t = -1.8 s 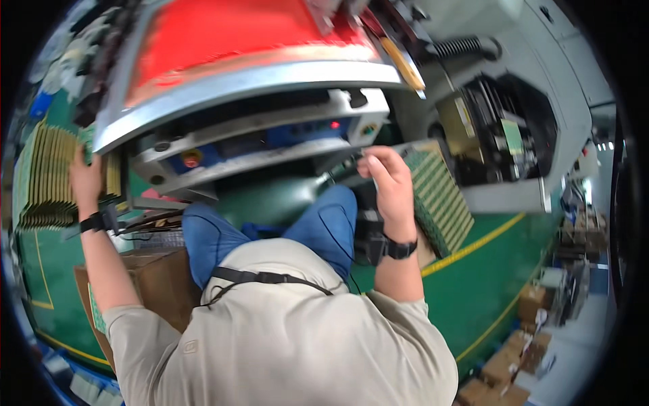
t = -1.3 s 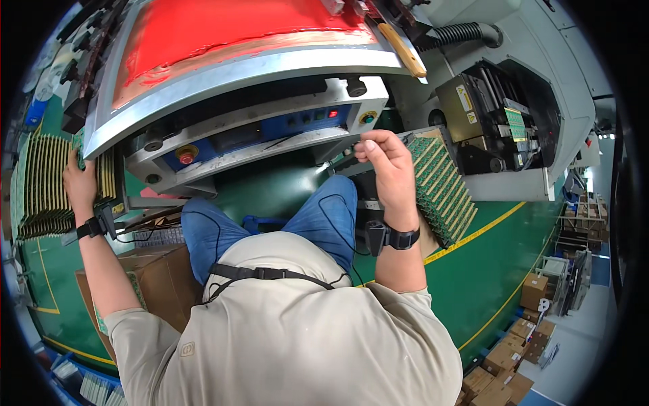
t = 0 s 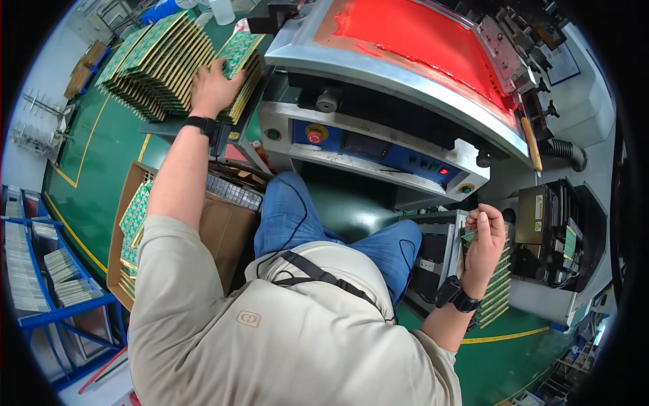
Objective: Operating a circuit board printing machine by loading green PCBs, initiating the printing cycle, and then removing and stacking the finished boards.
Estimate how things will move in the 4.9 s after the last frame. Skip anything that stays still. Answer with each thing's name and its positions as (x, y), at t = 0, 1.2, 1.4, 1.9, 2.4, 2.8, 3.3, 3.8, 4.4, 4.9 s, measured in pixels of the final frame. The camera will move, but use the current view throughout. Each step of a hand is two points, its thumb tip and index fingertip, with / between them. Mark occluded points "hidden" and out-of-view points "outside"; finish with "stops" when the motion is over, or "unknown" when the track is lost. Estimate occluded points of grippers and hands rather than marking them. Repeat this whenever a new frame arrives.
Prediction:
green circuit board panel: hidden hidden hidden (421, 53) (434, 59) (441, 51) (497, 97) (541, 153) (472, 164) (472, 164)
green circuit board panel: (239, 53) (239, 53) (239, 53) (239, 53) (239, 53) (239, 53) (239, 53) (239, 53) (265, 37) hidden
left hand: (240, 72)/(220, 59) (232, 74)/(215, 61) (227, 76)/(211, 63) (235, 74)/(218, 61) (245, 73)/(226, 63) (246, 74)/(225, 63) (237, 76)/(220, 64) (227, 77)/(214, 66) (264, 45)/(264, 19) (368, 3)/outside
right hand: (483, 213)/(479, 206) (467, 182)/(467, 175) (466, 140)/(470, 130) (460, 77)/(465, 77) (472, 75)/(472, 79) (477, 79)/(480, 86) (475, 85)/(481, 75) (561, 178)/(559, 177) (506, 164)/(504, 163) (459, 84)/(473, 72)

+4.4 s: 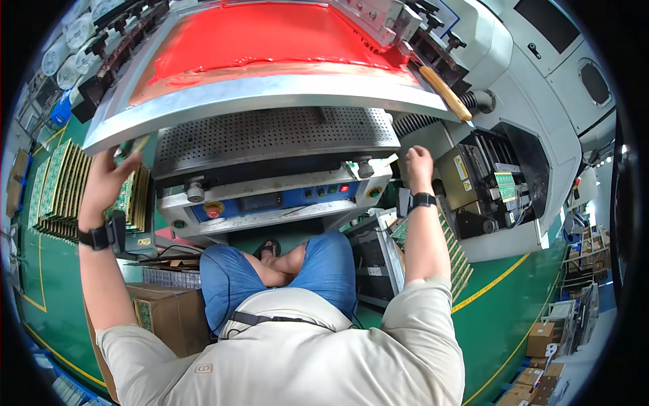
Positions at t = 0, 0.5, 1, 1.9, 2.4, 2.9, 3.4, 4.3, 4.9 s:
green circuit board panel: (373, 165) (373, 165) (373, 165) (373, 165) (373, 165) (373, 165) (373, 165) (456, 224) (468, 292)
left hand: (134, 155)/(127, 128) (205, 71)/(203, 38) (204, 63)/(204, 34) (204, 75)/(206, 53) (200, 99)/(205, 81) (124, 193)/(116, 182) (121, 194)/(113, 182) (114, 187)/(104, 178) (109, 188)/(101, 174)
right hand: (407, 148)/(405, 149) (315, 108)/(328, 86) (314, 111)/(326, 100) (314, 113)/(325, 96) (338, 120)/(349, 100) (365, 195)/(373, 189) (363, 190)/(364, 184) (450, 251)/(446, 251) (460, 309)/(458, 312)

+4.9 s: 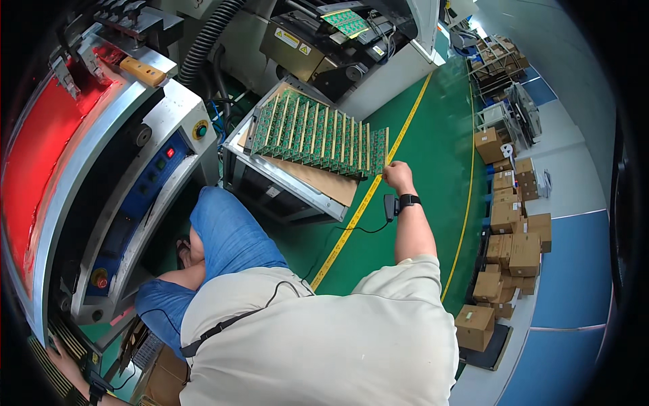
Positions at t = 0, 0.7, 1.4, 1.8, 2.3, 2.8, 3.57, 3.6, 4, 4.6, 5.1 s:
left hand: (57, 342)/(46, 339) (53, 340)/(46, 342) (55, 336)/(50, 334) (64, 343)/(52, 349) (63, 345)/(54, 354) (55, 326)/(45, 332) (54, 326)/(45, 330) (54, 326)/(45, 330) (58, 326)/(46, 328) (52, 321)/(44, 332) (52, 319)/(44, 329)
right hand: (386, 169)/(386, 172) (376, 169)/(375, 172) (387, 160)/(392, 162) (259, 131)/(256, 130) (159, 211)/(155, 204) (169, 212)/(165, 202) (144, 220)/(144, 210) (145, 218)/(144, 209) (147, 216)/(145, 206) (123, 189)/(114, 181) (115, 157)/(111, 142)

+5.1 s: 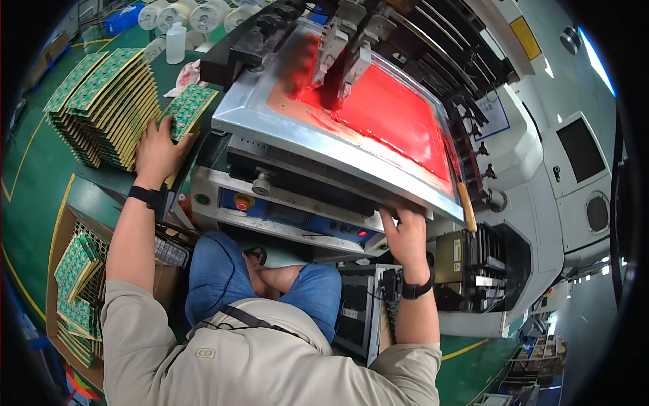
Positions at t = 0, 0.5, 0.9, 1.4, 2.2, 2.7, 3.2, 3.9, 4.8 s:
green circuit board panel: hidden hidden hidden hidden (445, 212) (390, 223) (426, 233) stops
left hand: (185, 135)/(168, 118) (183, 134)/(167, 117) (182, 135)/(167, 117) (180, 135)/(166, 117) (175, 132)/(163, 116) (174, 129)/(160, 113) (271, 117)/(283, 88) (305, 70)/(311, 48) (311, 68)/(318, 48)
right hand: (382, 216)/(387, 207) (394, 173)/(404, 158) (393, 152)/(399, 138) (394, 158)/(397, 143) (456, 225)/(455, 229) (408, 226)/(405, 228) (414, 181)/(427, 172) (380, 162)/(394, 151) (378, 163)/(391, 154)

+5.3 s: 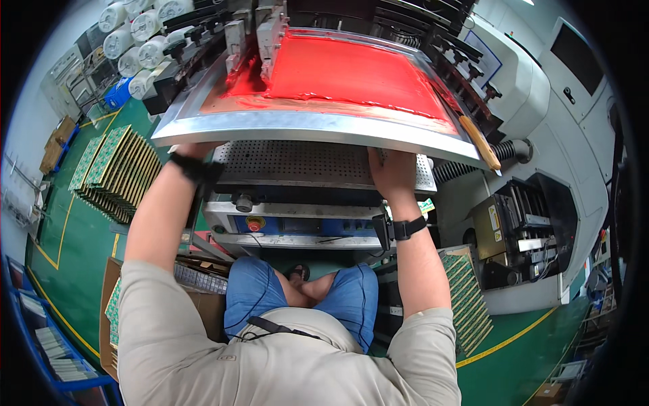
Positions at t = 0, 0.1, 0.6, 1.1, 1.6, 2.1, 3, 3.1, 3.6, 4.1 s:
green circuit board panel: (426, 206) (426, 206) (426, 206) (426, 206) (422, 213) (496, 212) (529, 237) (530, 238) stops
left hand: (235, 121)/(237, 103) (207, 140)/(207, 123) (176, 194)/(171, 179) (175, 195)/(170, 179) (173, 195)/(164, 179) (171, 191)/(163, 176) unknown
right hand: (369, 149)/(379, 135) (366, 179)/(373, 167) (400, 239)/(406, 235) (395, 230)/(396, 226) (393, 221)/(389, 220) (473, 235)/(471, 235) (520, 252)/(518, 254) (522, 252)/(519, 253) (523, 254)/(521, 248) (427, 257)/(423, 240)

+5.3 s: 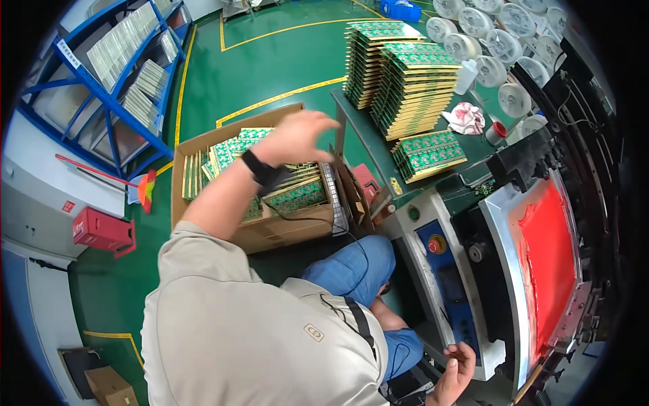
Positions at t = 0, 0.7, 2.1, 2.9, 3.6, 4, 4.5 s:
bunch of green circuit boards: (235, 152) (280, 145) (447, 148) (447, 146) (435, 148) stops
bunch of green circuit boards: hidden hidden hidden hidden (283, 150) (287, 150) (364, 139)
left hand: (325, 161)/(338, 125) (257, 162)/(281, 123) (429, 162)/(437, 119) (439, 166)/(440, 118) (264, 163)/(283, 128) (267, 168)/(287, 132) (335, 164)/(363, 107)
right hand: (452, 359)/(460, 343) (434, 342)/(443, 328) (418, 351)/(428, 339) (415, 351)/(425, 339) (421, 336)/(428, 323) (412, 331)/(419, 319) (408, 325)/(416, 312)

